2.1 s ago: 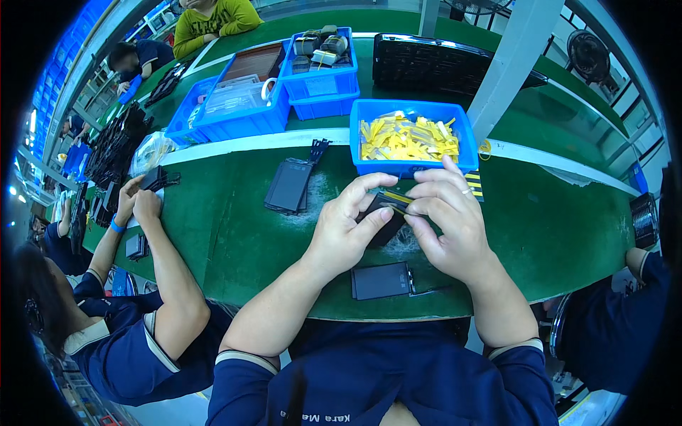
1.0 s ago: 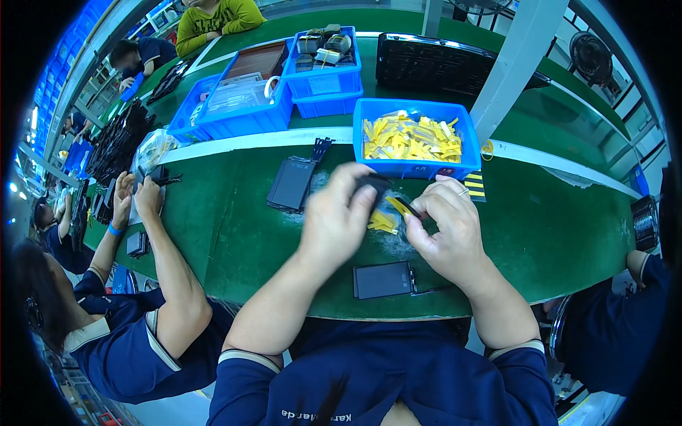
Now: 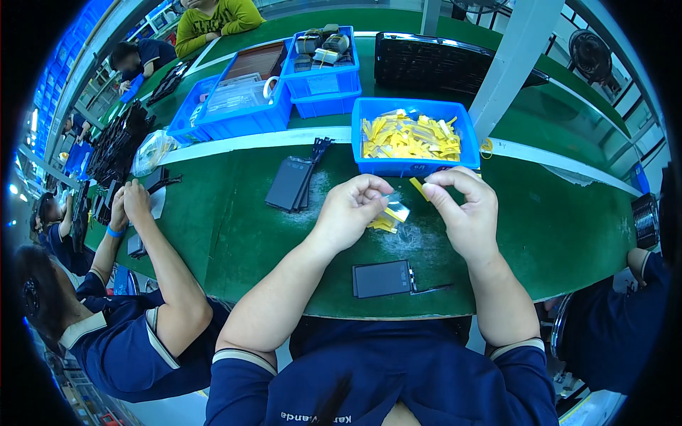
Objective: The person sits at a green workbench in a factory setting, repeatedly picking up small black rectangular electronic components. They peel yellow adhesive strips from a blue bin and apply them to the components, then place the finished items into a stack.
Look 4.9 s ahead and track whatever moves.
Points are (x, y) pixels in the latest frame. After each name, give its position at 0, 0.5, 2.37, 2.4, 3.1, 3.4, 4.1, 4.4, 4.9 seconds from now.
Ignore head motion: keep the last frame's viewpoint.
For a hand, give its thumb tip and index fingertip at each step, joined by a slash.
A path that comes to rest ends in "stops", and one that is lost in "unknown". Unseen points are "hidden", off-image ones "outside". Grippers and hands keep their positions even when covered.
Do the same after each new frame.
black rectangular battery: (382, 279) (398, 276) (379, 221) (379, 221) (385, 220) stops
small piece of yellow adhesive strips: (420, 189) (411, 190) (396, 205) (396, 205) (394, 194) stops
left hand: (387, 202)/(387, 195) (396, 286)/(395, 255) (382, 211)/(382, 196) (380, 212)/(381, 197) (384, 208)/(385, 188) (388, 214)/(387, 195) (391, 215)/(387, 198) (389, 215)/(384, 196) (395, 215)/(389, 194)
right hand: (428, 189)/(430, 183) (424, 194)/(424, 186) (426, 200)/(430, 196) (430, 196)/(435, 193) (412, 215)/(414, 208) (416, 211)/(413, 197) (415, 207)/(417, 196) (413, 207)/(414, 197) (414, 203)/(420, 198)

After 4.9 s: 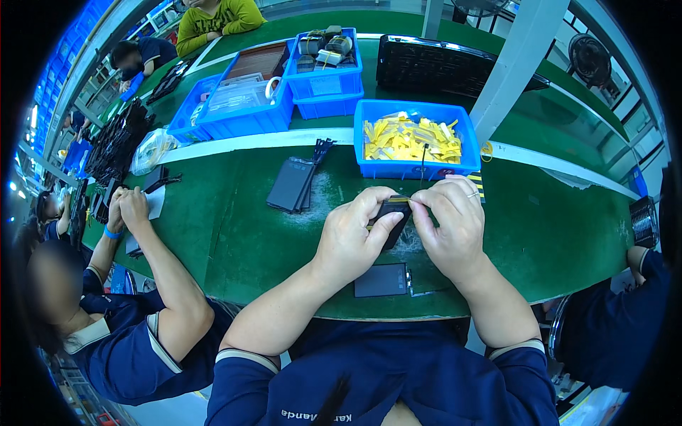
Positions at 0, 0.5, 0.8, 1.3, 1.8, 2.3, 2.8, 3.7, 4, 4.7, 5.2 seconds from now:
black rectangular battery: (391, 224) (314, 177) (285, 182) stops
black rectangular battery: (382, 280) (382, 280) (382, 280) (382, 280) (382, 280) (382, 280) (382, 280) (382, 280) (398, 282) (392, 229) (391, 231)
small piece of yellow adhesive strips: (399, 199) (388, 210) (388, 207) hidden hidden hidden hidden hidden hidden hidden hidden
yellow and black striped adhesive sheet: (475, 182) (475, 182) (475, 182) (475, 182) (477, 180) (479, 143) (427, 177) (453, 166) (445, 176) (433, 197) (429, 201)
left hand: (397, 216)/(391, 196) (306, 159)/(303, 147) (342, 174)/(341, 153) (381, 204)/(380, 199) (379, 203)/(377, 193) (397, 212)/(398, 199) (398, 204)/(390, 183) (380, 220)/(375, 204) (393, 293)/(396, 264) (393, 214)/(398, 202) (393, 213)/(396, 203)
right hand: (416, 205)/(422, 200) (407, 219)/(414, 219) (405, 217)/(410, 216) (478, 161)/(479, 159) (473, 174)/(488, 175) (484, 151)/(481, 150) (432, 180)/(429, 180) (435, 177)/(436, 178) (427, 186)/(428, 177) (419, 204)/(417, 195) (417, 206)/(417, 198)

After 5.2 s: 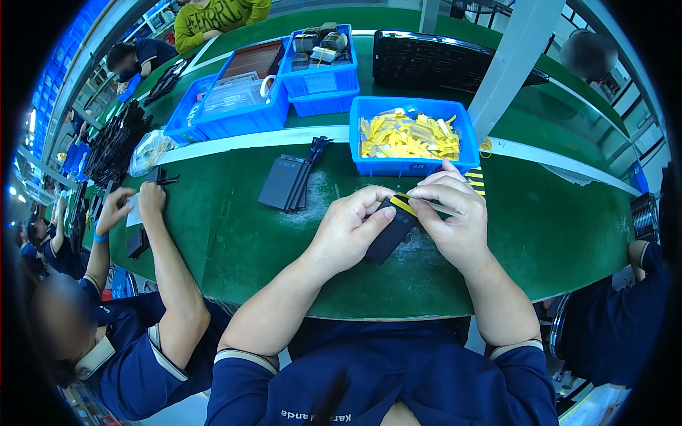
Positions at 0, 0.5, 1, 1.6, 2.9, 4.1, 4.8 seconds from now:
black rectangular battery: (388, 230) (386, 230) (388, 226) (388, 221) (378, 214) (280, 184) (280, 184)
yellow and black striped adhesive sheet: (426, 200) (418, 203) (457, 201) (423, 227) (425, 189) (490, 139) (508, 157)
bunch of yellow backing scraps: (386, 224) (386, 224) (386, 224) (386, 224) (386, 224) (386, 224) (397, 234)
left hand: (390, 212)/(394, 201) (393, 217)/(391, 199) (393, 212)/(393, 196) (390, 214)/(393, 187) (378, 202)/(376, 187) (373, 217)/(380, 198) (368, 226)/(368, 217)
right hand: (415, 204)/(415, 196) (415, 210)/(422, 203) (430, 205)/(435, 199) (417, 218)/(420, 208) (422, 208)/(432, 200) (478, 155)/(481, 147) (507, 163)/(511, 154)

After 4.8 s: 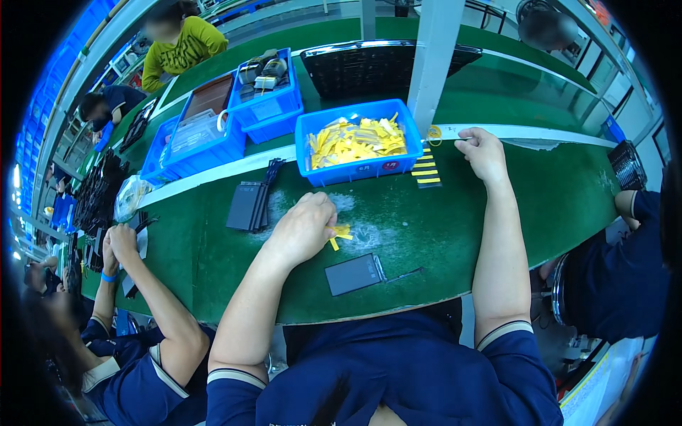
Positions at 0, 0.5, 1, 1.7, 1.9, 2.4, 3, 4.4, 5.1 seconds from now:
black rectangular battery: (353, 275) (353, 275) (353, 275) (353, 275) (378, 277) (361, 253) (346, 236) (338, 227) (340, 227)
left hand: (330, 233)/(327, 224) (329, 233)/(326, 226) (325, 133)/(330, 122) (390, 266)/(375, 234) (390, 283)/(383, 248) (387, 232)/(378, 221) (369, 212)/(360, 197) (347, 203)/(346, 194) (345, 211)/(343, 199)
right hand: (460, 145)/(463, 136) (495, 169)/(497, 166) (433, 108)/(433, 106) (413, 145)/(410, 139) (416, 146)/(414, 140) (405, 157)/(401, 152) (379, 197)/(376, 193) (369, 183)/(363, 190) (358, 201)/(360, 201)

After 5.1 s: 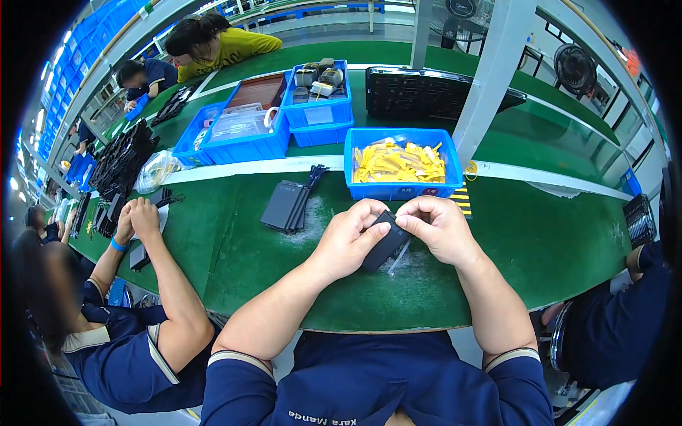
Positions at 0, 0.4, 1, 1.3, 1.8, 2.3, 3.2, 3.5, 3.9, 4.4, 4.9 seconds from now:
black rectangular battery: (383, 241) (383, 246) (384, 248) (385, 250) (389, 256) (385, 237) (385, 250) (390, 252) (376, 227) stops
left hand: (384, 227)/(382, 216) (386, 232)/(384, 220) (389, 239)/(387, 225) (391, 242)/(388, 224) (401, 252)/(400, 215) (389, 231)/(389, 207) (396, 243)/(394, 235) (400, 248)/(398, 235) (380, 221)/(372, 203) (378, 218)/(368, 203) (382, 219)/(372, 206)
right hand: (399, 220)/(400, 220) (404, 230)/(401, 224) (409, 236)/(406, 231) (411, 237)/(409, 230) (404, 237)/(410, 235) (408, 216)/(410, 208) (401, 245)/(406, 238) (404, 241)/(408, 231) (394, 236)/(392, 229) (392, 241)/(391, 240) (399, 240)/(401, 241)

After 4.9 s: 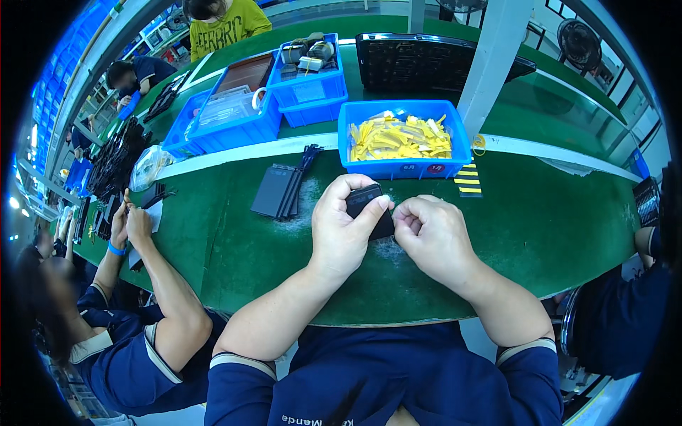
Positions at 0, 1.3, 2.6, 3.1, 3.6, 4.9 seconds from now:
black rectangular battery: (272, 190) (311, 168) (375, 221) (383, 231) (387, 234) (379, 226)
black rectangular battery: (371, 212) (367, 260) stops
left hand: (382, 201)/(371, 187) (326, 178)/(302, 145) (380, 209)/(381, 194) (392, 227)/(388, 210) (395, 230)/(390, 213) (390, 215)/(384, 203)
right hand: (402, 224)/(405, 224) (403, 214)/(402, 205) (443, 167)/(431, 165) (403, 216)/(404, 210) (415, 221)/(413, 213) (404, 217)/(409, 210)

